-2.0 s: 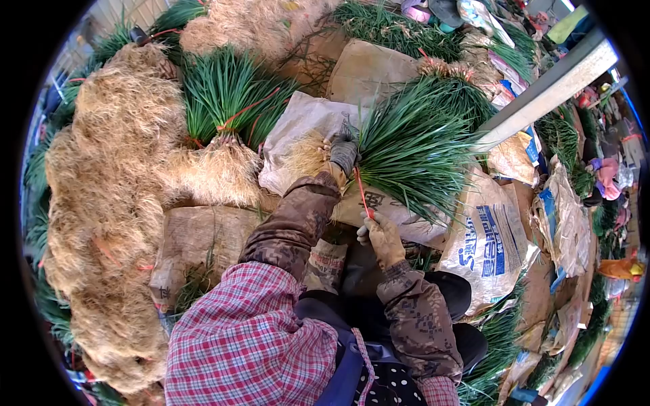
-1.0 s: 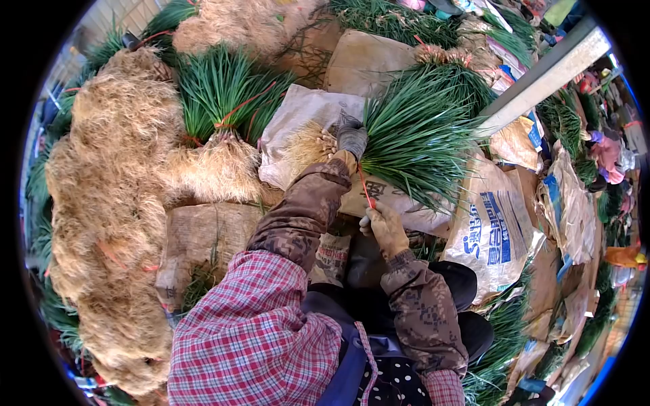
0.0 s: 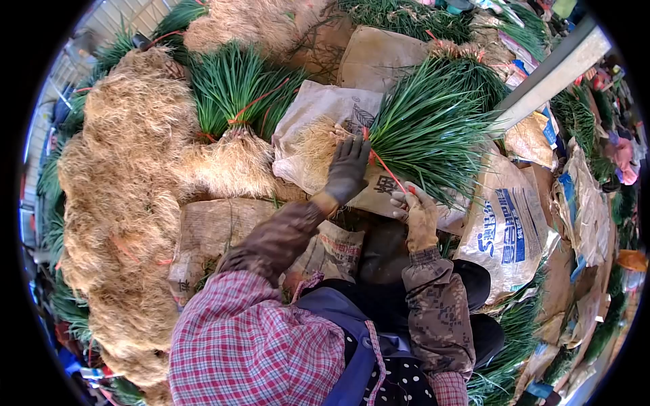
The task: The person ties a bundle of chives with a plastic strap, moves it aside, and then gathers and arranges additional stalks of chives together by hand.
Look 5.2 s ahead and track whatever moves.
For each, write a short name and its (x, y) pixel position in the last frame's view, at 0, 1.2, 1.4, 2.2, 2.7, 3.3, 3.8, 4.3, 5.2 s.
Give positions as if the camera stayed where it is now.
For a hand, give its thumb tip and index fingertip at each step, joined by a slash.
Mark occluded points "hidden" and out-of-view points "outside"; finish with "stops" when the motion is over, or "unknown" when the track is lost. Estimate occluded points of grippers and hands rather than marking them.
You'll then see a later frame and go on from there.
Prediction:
large bundle of chives: (401, 137) (405, 133) (404, 133) (403, 136) (403, 133) (406, 135) (382, 135) (395, 141) (384, 170)
red plastic strap: (384, 165) (361, 157) (360, 162) (375, 165) (372, 167) (400, 162) (316, 157) (343, 183) (334, 213)
left hand: (366, 176)/(367, 142) (358, 133)/(358, 130) (359, 138)/(358, 133) (374, 147)/(373, 152) (377, 152)/(379, 160) (384, 157)/(375, 147) (407, 146)/(426, 142) (408, 161)/(425, 157) (407, 195)/(428, 186)
right hand: (410, 193)/(408, 185) (364, 159)/(355, 168) (366, 177)/(359, 184) (382, 175)/(371, 180) (369, 191)/(361, 194) (439, 186)/(426, 176) (539, 280)/(583, 255) (498, 170)/(506, 144) (406, 192)/(417, 156)

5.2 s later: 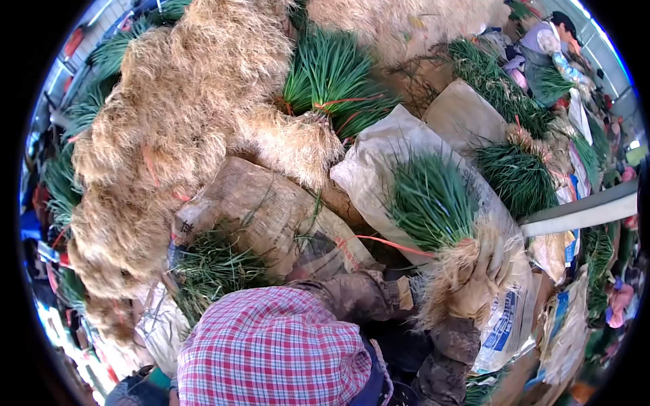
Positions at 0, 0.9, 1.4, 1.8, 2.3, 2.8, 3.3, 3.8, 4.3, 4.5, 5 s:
large bundle of chives: (445, 228) (459, 115) (314, 74) (324, 70) stops
red plastic strap: (391, 245) (405, 130) (328, 85) (319, 109) stops
left hand: (466, 262)/(480, 262) (446, 173)/(450, 170) (293, 99)/(290, 86) (300, 116)/(301, 107) (296, 178)/(295, 177) (302, 135)/(299, 135) (312, 139)/(299, 118) (458, 224)/(469, 204) (456, 309)/(460, 302) (458, 332)/(452, 331) (503, 260)/(504, 256)
right hand: (469, 260)/(489, 237) (505, 313)/(524, 297) (500, 303)/(508, 298) (499, 304)/(505, 296) (495, 307)/(498, 302) (487, 295)/(489, 287) (489, 303)/(491, 295) (492, 343)/(510, 339) outside outside outside

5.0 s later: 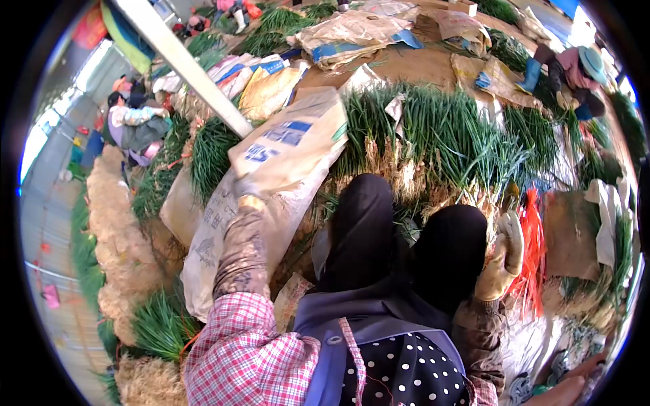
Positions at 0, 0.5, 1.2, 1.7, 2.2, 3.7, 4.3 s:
woven sack with blue print: (287, 142) (239, 191) (251, 215) (254, 206) (244, 210) stops
red plastic strap: hidden hidden hidden hidden hidden (517, 252) (346, 167)
left hand: (250, 170)/(249, 168) (187, 251)/(184, 247) (272, 213)/(253, 199) (268, 186)/(249, 172) (394, 153)/(393, 134) (480, 198)/(480, 193) (295, 134)/(306, 126)
right hand: (505, 238)/(515, 221) (483, 276)/(488, 268) unknown

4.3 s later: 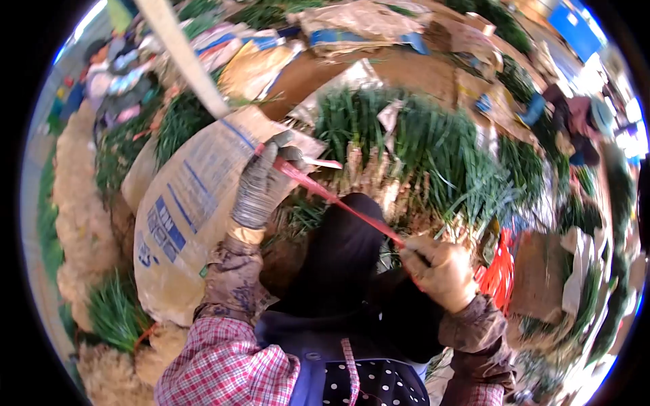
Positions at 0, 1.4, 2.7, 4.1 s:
red plastic strap: (330, 198) (211, 190) stops
small bunch of chive stalks: hidden hidden (429, 227) (389, 186)
left hand: (273, 148)/(289, 137) (197, 242)/(218, 256) (399, 244)/(398, 233) (394, 221)/(394, 224)
right hand: (408, 252)/(410, 245) (353, 187)/(350, 180) (400, 246)/(400, 249) (427, 198)/(442, 184)

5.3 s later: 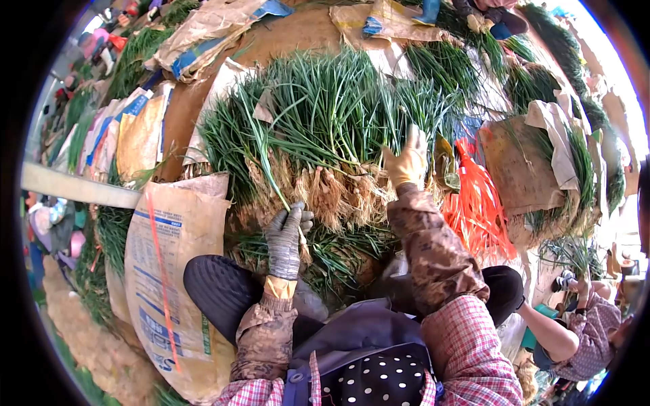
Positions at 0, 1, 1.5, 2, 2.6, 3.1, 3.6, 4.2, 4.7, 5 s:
small bunch of chive stalks: (274, 185) (287, 182) (284, 177) (241, 190) (264, 200) (319, 209) (297, 209) (266, 207) (291, 208) (298, 208)
pile of loose chives: (330, 127) (334, 125) (306, 130) (302, 135) stops
left hand: (296, 209)/(301, 206) (308, 213)/(313, 209) (308, 211)/(311, 207) (276, 215)/(282, 207) (286, 220)/(291, 215) (331, 234)/(335, 234) (310, 234)/(312, 232) (291, 221)/(294, 228) (311, 227)/(314, 227) (317, 232)/(318, 228)
right hand: (384, 147)/(412, 125) (391, 158)/(400, 155) (333, 157)/(364, 119) (372, 160)/(369, 155) (374, 166)/(380, 160) (337, 258)/(346, 252) (353, 238)/(354, 238) (328, 135)/(333, 136) (326, 245)/(331, 240) (313, 196)/(312, 206)

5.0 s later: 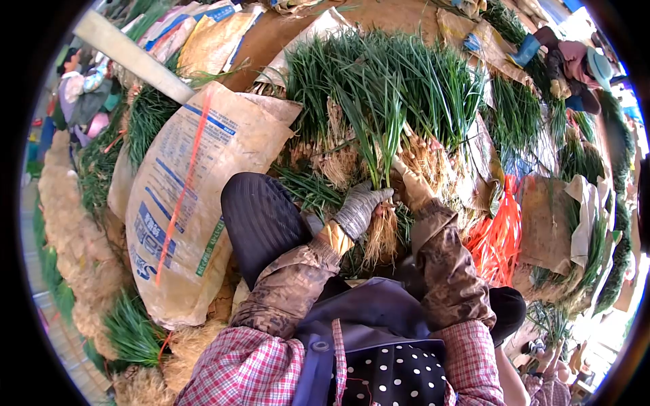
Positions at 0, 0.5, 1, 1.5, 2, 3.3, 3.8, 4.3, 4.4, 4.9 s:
small bunch of chive stalks: (380, 162) (381, 167) (379, 166) (383, 161) (373, 166) (350, 153) (363, 161) (370, 163) (369, 161) (359, 158)
left hand: (389, 190)/(389, 188) (391, 198)/(389, 191) (378, 201)/(375, 192) (378, 196)/(374, 191) (377, 198)/(374, 189) (377, 184)/(375, 178) (385, 191)/(382, 192) (386, 198)/(386, 195) (386, 197)/(386, 195) (379, 191)/(377, 192)
right hand: (396, 158)/(386, 167) (400, 164)/(398, 164) (399, 191)/(397, 181) (383, 193)/(384, 186) (400, 231)/(406, 230) (403, 173)/(407, 170) (388, 173)/(388, 173) (388, 185)/(389, 183) (389, 201)/(389, 191) (397, 161)/(401, 162)

